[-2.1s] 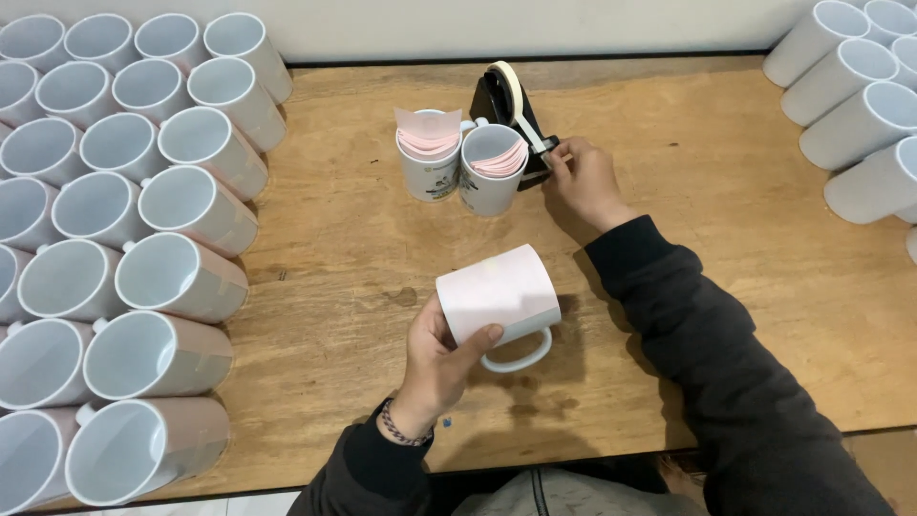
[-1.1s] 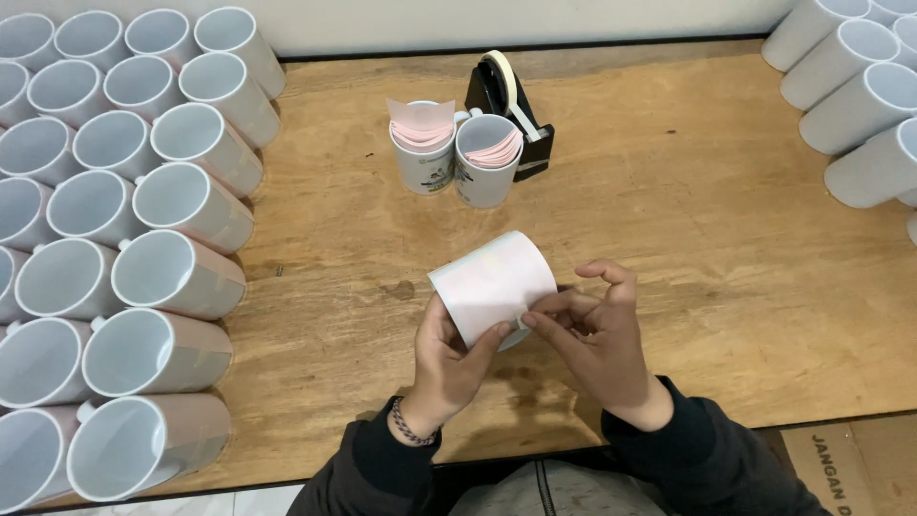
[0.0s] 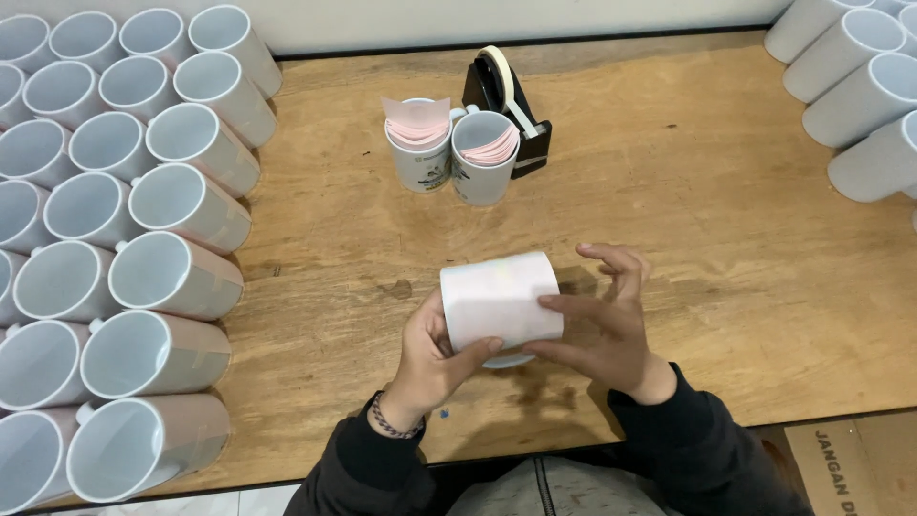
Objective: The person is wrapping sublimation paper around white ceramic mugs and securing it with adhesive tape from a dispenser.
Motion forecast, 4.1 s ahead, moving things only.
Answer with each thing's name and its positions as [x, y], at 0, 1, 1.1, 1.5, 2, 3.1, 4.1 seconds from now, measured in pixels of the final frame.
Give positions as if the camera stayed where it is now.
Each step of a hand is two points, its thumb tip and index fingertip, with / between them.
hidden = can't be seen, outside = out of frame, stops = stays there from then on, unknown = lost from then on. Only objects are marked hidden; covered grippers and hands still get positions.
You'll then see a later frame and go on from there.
white mug wrapped in pink paper: [500, 302] [496, 394] [497, 415] [454, 363] [329, 267] [297, 44] [283, 39]
left hand: [507, 345]/[486, 289] [462, 427]/[478, 385] [470, 452]/[479, 411] [457, 433]/[377, 355] [360, 320]/[294, 280] [325, 82]/[278, 62] [305, 75]/[272, 60]
right hand: [522, 345]/[545, 302] [539, 373]/[480, 361] [528, 417]/[475, 378] [463, 405]/[448, 337] [349, 325]/[330, 243] [312, 64]/[324, 28] [282, 59]/[294, 6]

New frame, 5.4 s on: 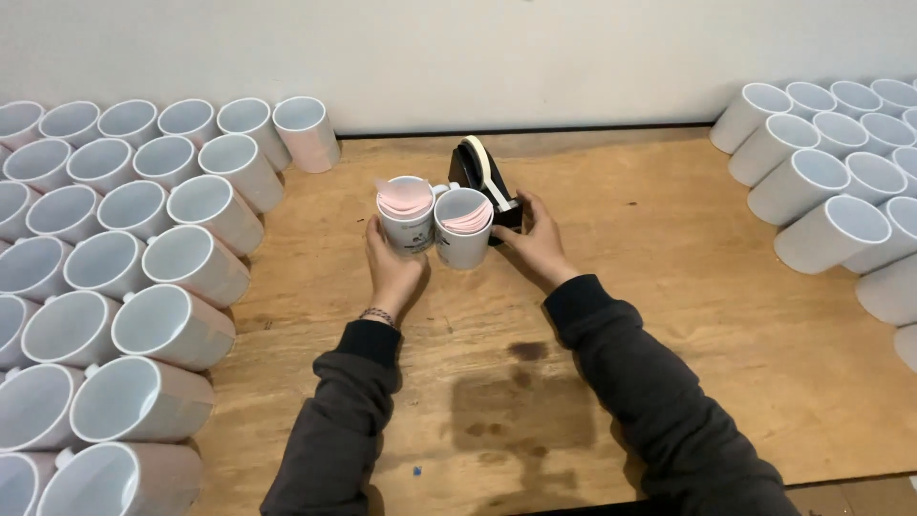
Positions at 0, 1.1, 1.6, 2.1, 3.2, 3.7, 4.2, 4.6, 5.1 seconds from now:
black tape dispenser: [486, 186] [525, 200] [597, 209] [711, 216] [734, 217] stops
printed mug holding pink papers: [463, 226] [463, 226] [463, 226] [463, 226] [464, 225] [464, 222] [552, 213] [680, 221] [701, 225]
left hand: [421, 256]/[374, 213] [520, 236]/[511, 230] [619, 248]/[594, 235] [741, 251]/[711, 237] [478, 249]/[465, 241] [459, 244]/[434, 226] [547, 236]/[521, 216] [676, 240]/[650, 216] [696, 239]/[671, 219]
right hand: [489, 231]/[518, 191] [525, 246]/[555, 211] [604, 254]/[636, 223] [716, 258]/[756, 234] [486, 262]/[518, 209] [447, 255]/[490, 197] [539, 244]/[586, 196] [662, 242]/[724, 206] [689, 246]/[747, 218]

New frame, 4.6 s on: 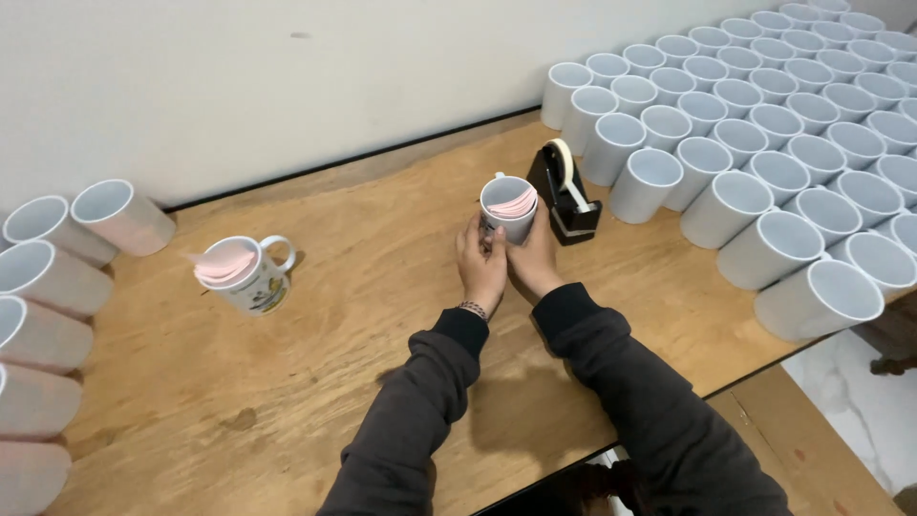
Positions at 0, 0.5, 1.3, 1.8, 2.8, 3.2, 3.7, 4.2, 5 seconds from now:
printed mug holding pink papers: [509, 209] [530, 208] stops
printed mug holding pink papers: [244, 275] [244, 275] [244, 275] [237, 276] [410, 239] [468, 238] [474, 232] stops
pink sublimation paper sheet: [222, 261] [222, 261] [222, 261] [214, 260] [401, 223] [468, 224] [475, 213] stops
left hand: [501, 231]/[478, 213] [521, 224]/[500, 210] [412, 256]/[411, 255] [243, 301]/[179, 288] [424, 259]/[377, 235] [491, 258]/[442, 231] [492, 246]/[446, 225] [527, 282]/[506, 284] [669, 167]/[622, 168]
right hand: [485, 237]/[530, 190] [513, 233]/[555, 194] [477, 277]/[497, 249] [257, 319]/[278, 264] [397, 274]/[429, 214] [461, 275]/[491, 220] [471, 264]/[502, 217] [552, 284]/[579, 242] [642, 202]/[672, 181]

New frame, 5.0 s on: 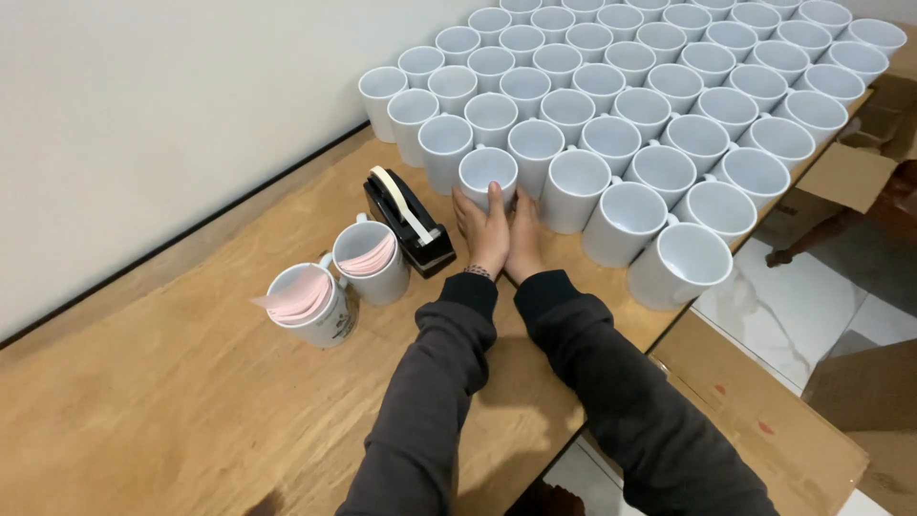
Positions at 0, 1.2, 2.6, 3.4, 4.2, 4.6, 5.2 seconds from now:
white ceramic mug: [487, 181] outside outside outside outside outside outside
pink sublimation paper sheet: [292, 294] [292, 294] outside outside outside stops
left hand: [493, 182]/[456, 188] outside outside outside outside outside outside
right hand: [490, 217]/[515, 184] outside outside outside outside outside outside

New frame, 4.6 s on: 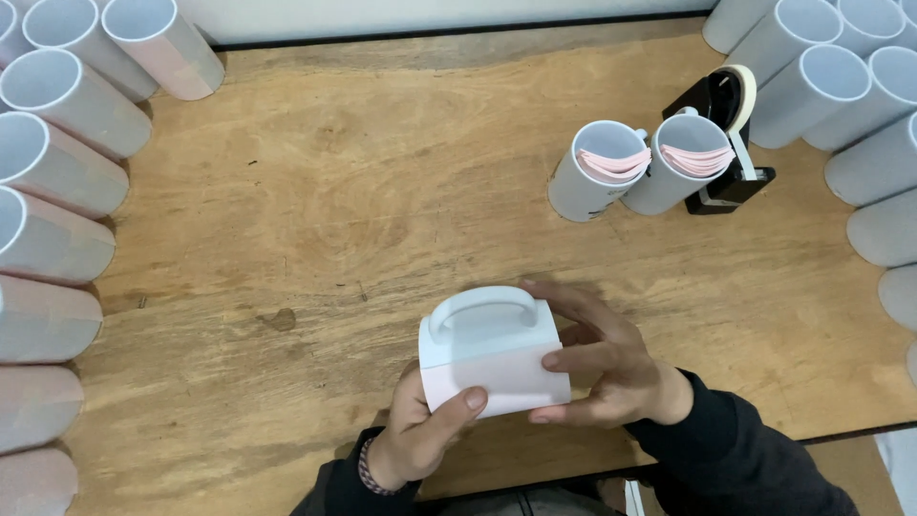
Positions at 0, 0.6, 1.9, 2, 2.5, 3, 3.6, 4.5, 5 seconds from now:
white ceramic mug: [491, 357] [490, 356] [493, 354] [491, 354] [479, 356] [492, 361] [501, 371] [501, 384] [506, 391]
pink sublimation paper sheet: [496, 383] [498, 378] [509, 381] [504, 382] [494, 387] [505, 390] [507, 404] [493, 428] [496, 434]
left hand: [478, 391]/[493, 396] [474, 382]/[493, 341] [478, 380]/[497, 370] [467, 379]/[484, 340] [457, 380]/[458, 338] [471, 384]/[485, 347] [482, 390]/[502, 340] [492, 407]/[523, 348] [499, 417]/[531, 368]
right hand: [531, 414]/[545, 366] [530, 415]/[541, 353] [554, 424]/[557, 326] [617, 391]/[703, 232] [768, 146]/[745, 164] [762, 170]/[774, 176] [741, 198]/[744, 209] [534, 372]/[528, 386] [528, 379]/[525, 372]

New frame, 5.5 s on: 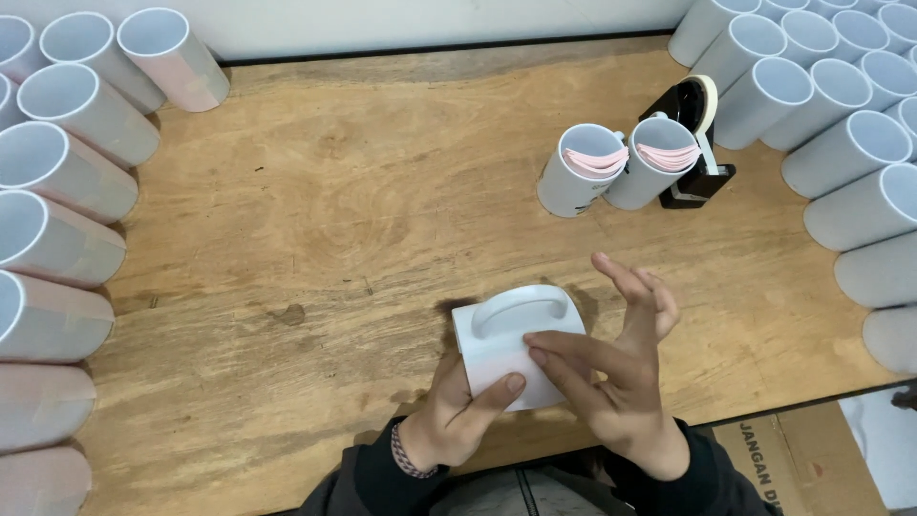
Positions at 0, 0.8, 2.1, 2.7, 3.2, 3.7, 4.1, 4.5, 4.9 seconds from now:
white ceramic mug: [521, 351] [519, 353] [532, 319] [516, 325] [504, 315] stops
pink sublimation paper sheet: [519, 378] [522, 382] [532, 320] [516, 324] [504, 314] stops
left hand: [515, 375]/[541, 343] [497, 380]/[519, 337] [509, 370]/[499, 329] [498, 363]/[488, 330] [493, 354]/[483, 324] [493, 350]/[486, 321] [494, 344]/[487, 306] stops
right hand: [540, 347]/[530, 341] [598, 393]/[584, 372] [580, 367]/[588, 277] [610, 383]/[575, 267] [748, 160]/[729, 157] [725, 151]/[716, 151] [732, 159]/[737, 171] [715, 182]/[716, 190] [717, 185]/[715, 198]

